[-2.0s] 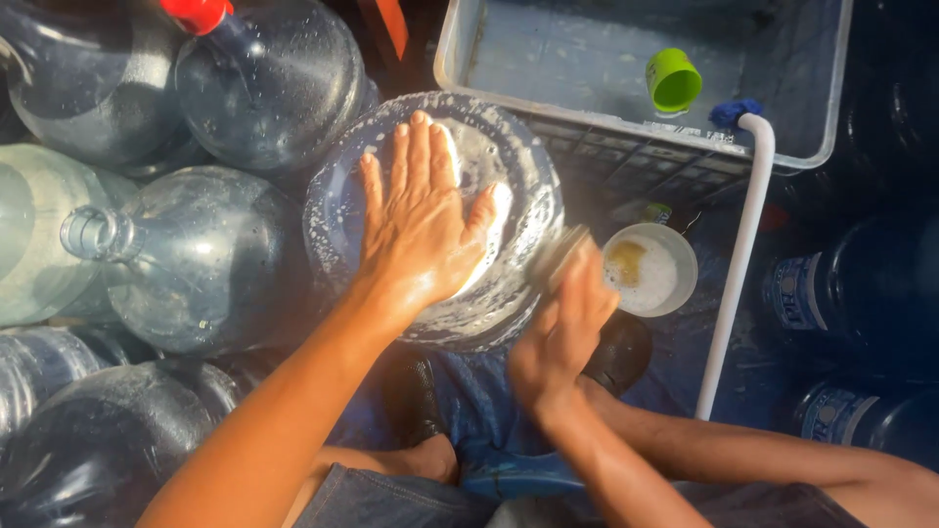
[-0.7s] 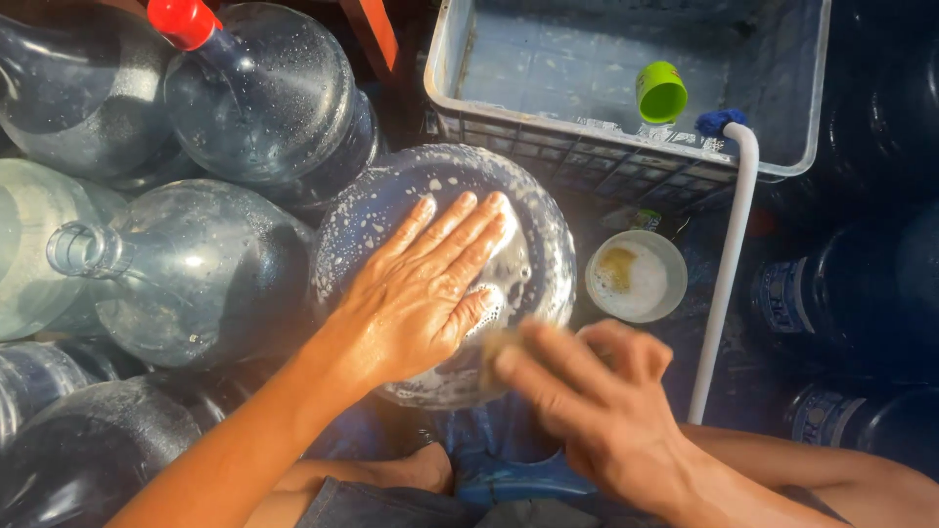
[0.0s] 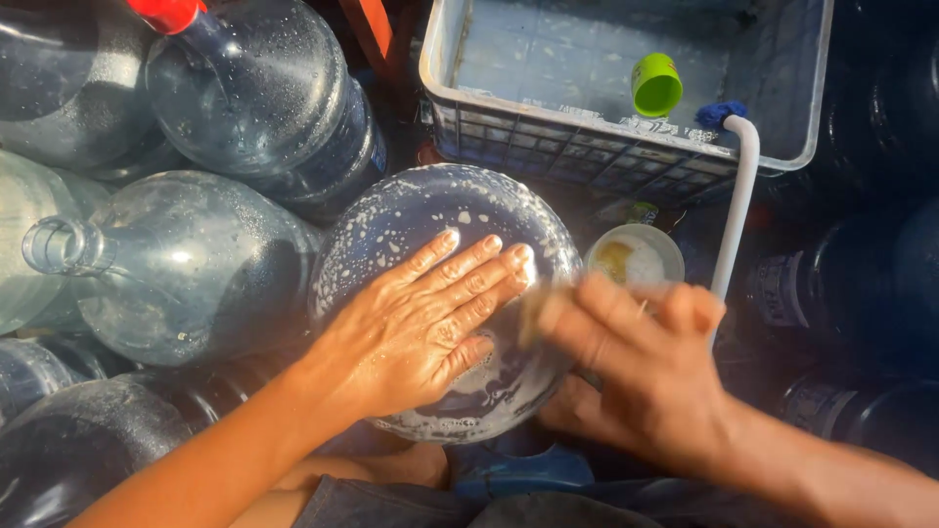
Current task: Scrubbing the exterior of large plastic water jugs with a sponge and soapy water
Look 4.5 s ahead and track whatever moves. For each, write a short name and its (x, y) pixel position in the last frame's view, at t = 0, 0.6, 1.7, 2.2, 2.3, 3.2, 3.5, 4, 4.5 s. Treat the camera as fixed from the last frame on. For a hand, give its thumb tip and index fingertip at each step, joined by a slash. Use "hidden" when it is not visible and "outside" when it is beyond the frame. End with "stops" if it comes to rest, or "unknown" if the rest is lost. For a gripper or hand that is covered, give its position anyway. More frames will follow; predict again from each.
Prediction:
large soapy blue water jug: (450, 301) (494, 337) (456, 308) (463, 317) (469, 311) (451, 331) (418, 279) (426, 254) (412, 243)
small yellowish-brown sponge: (540, 311) (406, 198) (567, 247) (480, 217) (577, 239) (616, 264) (587, 256) (551, 258) (555, 286)
left hand: (486, 340)/(519, 266) (548, 371)/(570, 310) (485, 359)/(524, 289) (509, 349)/(532, 297) (512, 353)/(539, 284) (484, 409)/(495, 291) (445, 293)/(445, 219) (461, 257)/(461, 183) (456, 233)/(444, 159)
right hand: (574, 402)/(536, 324) (503, 235)/(417, 176) (574, 325)/(549, 273) (552, 288)/(478, 215) (603, 299)/(548, 229) (616, 292)/(612, 261) (593, 288)/(588, 246) (540, 307)/(545, 266) (525, 318)/(538, 305)

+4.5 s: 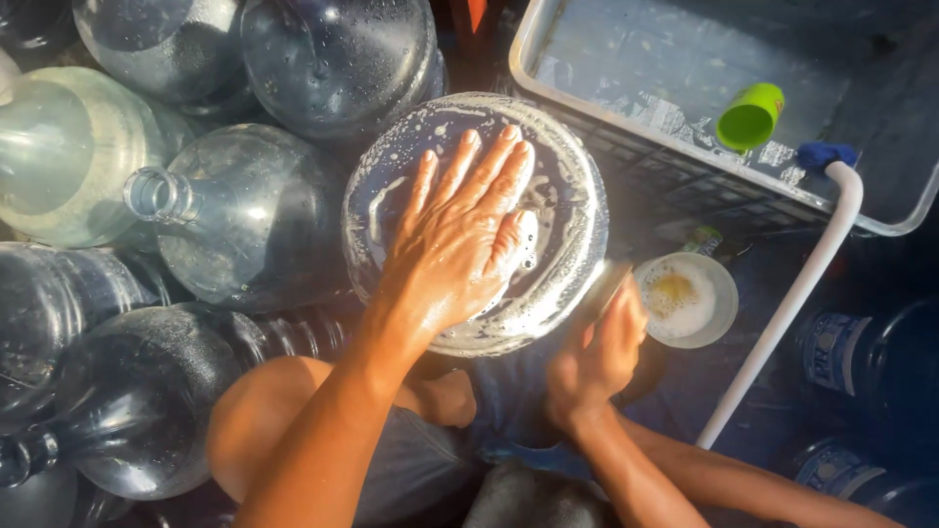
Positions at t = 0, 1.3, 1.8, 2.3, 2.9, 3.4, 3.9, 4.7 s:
large soapy blue water jug: (475, 224) (526, 275) (566, 317) (578, 327) (519, 306) (546, 274) (554, 270) (560, 255)
small yellowish-brown sponge: (606, 287) (682, 263) (467, 239) (511, 231) (611, 207) (560, 209) (490, 272) (516, 241)
left hand: (520, 222)/(520, 147) (586, 310)/(611, 241) (643, 360)/(663, 325) (641, 336)/(657, 303) (489, 226)/(494, 165) (491, 197)/(505, 151) (488, 195)/(498, 153) (517, 305)/(443, 190)
right hand: (569, 314)/(586, 304) (664, 312)/(687, 253) (504, 240)/(476, 250) (569, 240)/(510, 238) (634, 265)/(603, 198) (587, 266)/(551, 201) (540, 316)/(502, 250) (578, 287)/(516, 239)

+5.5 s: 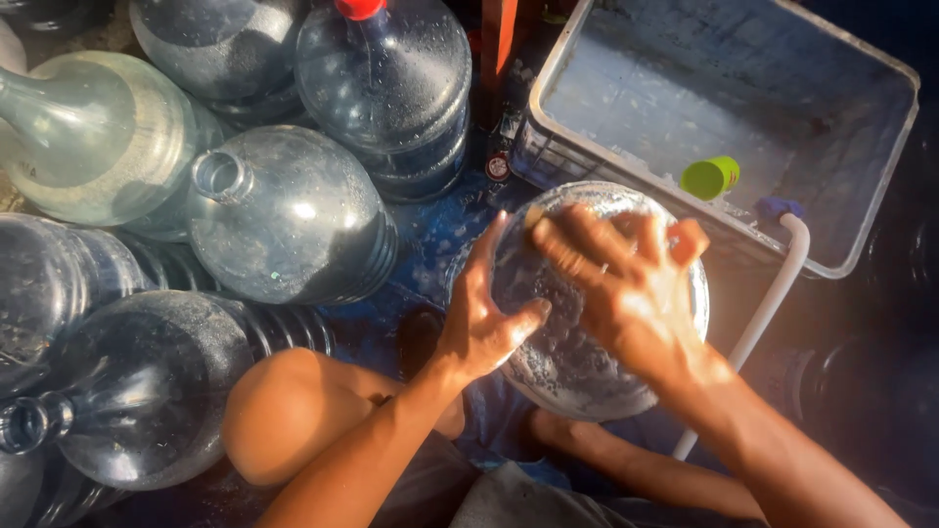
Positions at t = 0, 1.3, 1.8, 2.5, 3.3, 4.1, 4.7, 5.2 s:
large soapy blue water jug: (594, 299) (584, 321) (585, 319) (571, 266) (552, 250) (541, 252) (594, 330) (593, 313)
small yellowish-brown sponge: (543, 227) (538, 240) (522, 248) (580, 281) (582, 360) (656, 305) (631, 197) (612, 249)
left hand: (537, 312)/(507, 215) (530, 320)/(508, 231) (542, 318)/(513, 223) (514, 264)/(477, 192) (488, 238)/(453, 181) (488, 249)/(437, 198) (539, 298)/(518, 213) (548, 270)/(501, 204)
right hand: (594, 279)/(532, 234) (600, 283)/(543, 239) (595, 288)/(527, 227) (626, 331)/(587, 261) (600, 378)/(600, 341) (640, 327)/(634, 312) (637, 216)/(613, 182) (643, 298)/(607, 246)

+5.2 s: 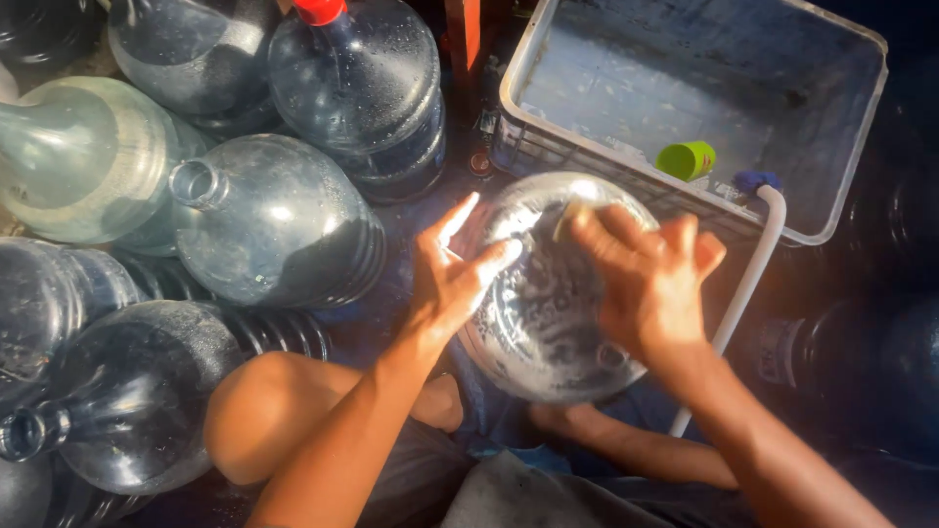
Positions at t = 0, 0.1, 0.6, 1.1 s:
large soapy blue water jug: (565, 287) (567, 269) (560, 290) (581, 298)
small yellowish-brown sponge: (574, 221) (580, 272) (625, 271) (691, 292)
left hand: (517, 249)/(469, 191) (509, 239)/(475, 188) (502, 261)/(478, 204) (453, 284)/(481, 293)
right hand: (609, 266)/(568, 219) (636, 304)/(587, 258) (619, 330)/(603, 282) (693, 334)/(692, 287)

